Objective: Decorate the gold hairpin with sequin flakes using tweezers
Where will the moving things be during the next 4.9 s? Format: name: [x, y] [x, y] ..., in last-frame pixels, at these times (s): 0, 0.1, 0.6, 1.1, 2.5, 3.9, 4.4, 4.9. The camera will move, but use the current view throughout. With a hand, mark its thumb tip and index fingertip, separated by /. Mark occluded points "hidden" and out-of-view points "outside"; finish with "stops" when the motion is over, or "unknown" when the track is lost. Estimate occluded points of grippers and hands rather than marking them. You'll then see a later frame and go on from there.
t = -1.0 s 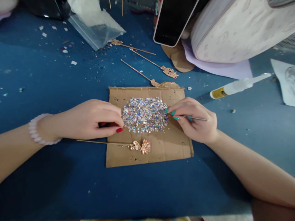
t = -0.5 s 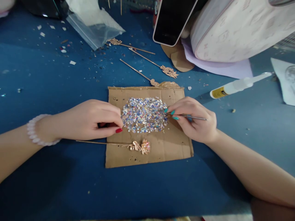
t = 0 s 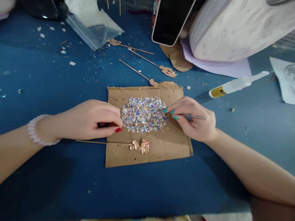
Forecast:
gold flower hairpin: [135, 145] [135, 145] [135, 145] [135, 145] [135, 141] [135, 146] [132, 143] [129, 141]
metal tweezers: [184, 115] [185, 115] [187, 124] [178, 144] [177, 141] [181, 148] [177, 146] [179, 146]
left hand: [119, 123]/[118, 130] [119, 124]/[119, 130] [119, 123]/[117, 130] [125, 142]/[120, 139] [112, 137]/[109, 136] [102, 142]/[116, 139] unknown
right hand: [173, 113]/[168, 118] [173, 112]/[169, 118] [176, 122]/[170, 127] [169, 139]/[166, 147] [171, 138]/[166, 143] [169, 144]/[166, 152] [168, 143]/[164, 149] [168, 143]/[165, 149]

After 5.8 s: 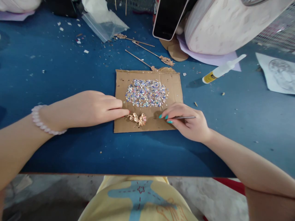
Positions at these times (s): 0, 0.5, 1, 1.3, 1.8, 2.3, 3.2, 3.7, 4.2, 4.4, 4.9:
metal tweezers: [176, 118] [175, 119] [172, 121] [173, 121] [174, 120] [174, 124] [175, 113] stops
left hand: [112, 108]/[128, 115] [116, 111]/[125, 114] [118, 114]/[128, 115] [119, 114]/[128, 115] [119, 114]/[129, 115] [120, 116]/[129, 115] stops

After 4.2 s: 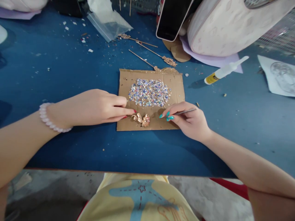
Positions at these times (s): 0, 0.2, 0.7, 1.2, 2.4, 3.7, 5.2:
metal tweezers: [177, 114] [177, 113] [177, 113] [176, 113] [167, 136] [174, 122] [173, 130]
left hand: [122, 115]/[133, 113] [122, 114]/[134, 113] [124, 115]/[134, 113] [121, 112]/[134, 113] [119, 110]/[133, 114] [116, 109]/[131, 114] unknown
right hand: [167, 115]/[166, 117] [168, 115]/[165, 116] [166, 113]/[164, 117] [166, 113]/[162, 116] [159, 133]/[159, 137] [160, 121]/[160, 125] [162, 122]/[158, 130]

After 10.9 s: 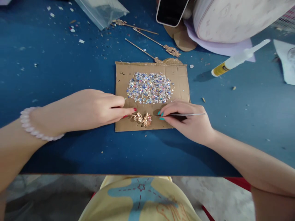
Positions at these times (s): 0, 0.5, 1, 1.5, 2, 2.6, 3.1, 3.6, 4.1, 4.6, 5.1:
gold flower hairpin: [140, 118] [140, 118] [140, 118] [140, 118] [140, 118] [143, 123] stops
metal tweezers: [180, 115] [179, 115] [179, 116] [179, 116] [183, 114] [178, 120] [180, 121] [180, 127] [184, 122] stops
left hand: [118, 110]/[129, 111] [118, 109]/[130, 111] [113, 108]/[130, 112] [114, 107]/[131, 112] [113, 106]/[131, 110] [119, 110]/[135, 114] [120, 112]/[136, 115] [117, 111]/[135, 117] [116, 121]/[132, 119] stops
right hand: [163, 114]/[162, 119] [163, 113]/[162, 120] [163, 113]/[162, 121] [163, 113]/[162, 121] [164, 113]/[163, 121] [162, 119]/[162, 126] [160, 119]/[160, 128] [160, 123]/[160, 132] [164, 118]/[164, 128] [163, 119]/[162, 128] [163, 119]/[161, 128]

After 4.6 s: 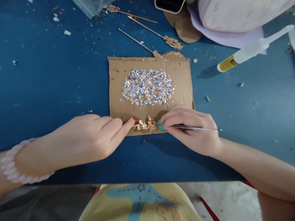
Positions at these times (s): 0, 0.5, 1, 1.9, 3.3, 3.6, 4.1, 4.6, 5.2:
gold flower hairpin: [143, 125] [143, 125] [143, 125] [142, 124] [140, 119] stops
metal tweezers: [186, 128] [186, 129] [186, 129] [189, 118] [189, 98] [194, 91] [184, 96] [183, 96] [181, 94]
left hand: [110, 126]/[129, 121] [110, 126]/[129, 122] [111, 127]/[130, 122] [112, 122]/[131, 120] [122, 119]/[134, 113] stops
right hand: [163, 122]/[162, 133] [163, 123]/[161, 134] [164, 123]/[163, 135] [164, 119]/[164, 124] [171, 105]/[176, 102] [179, 95]/[179, 90] [174, 99]/[172, 90] [173, 99]/[169, 95] [174, 97]/[166, 93]

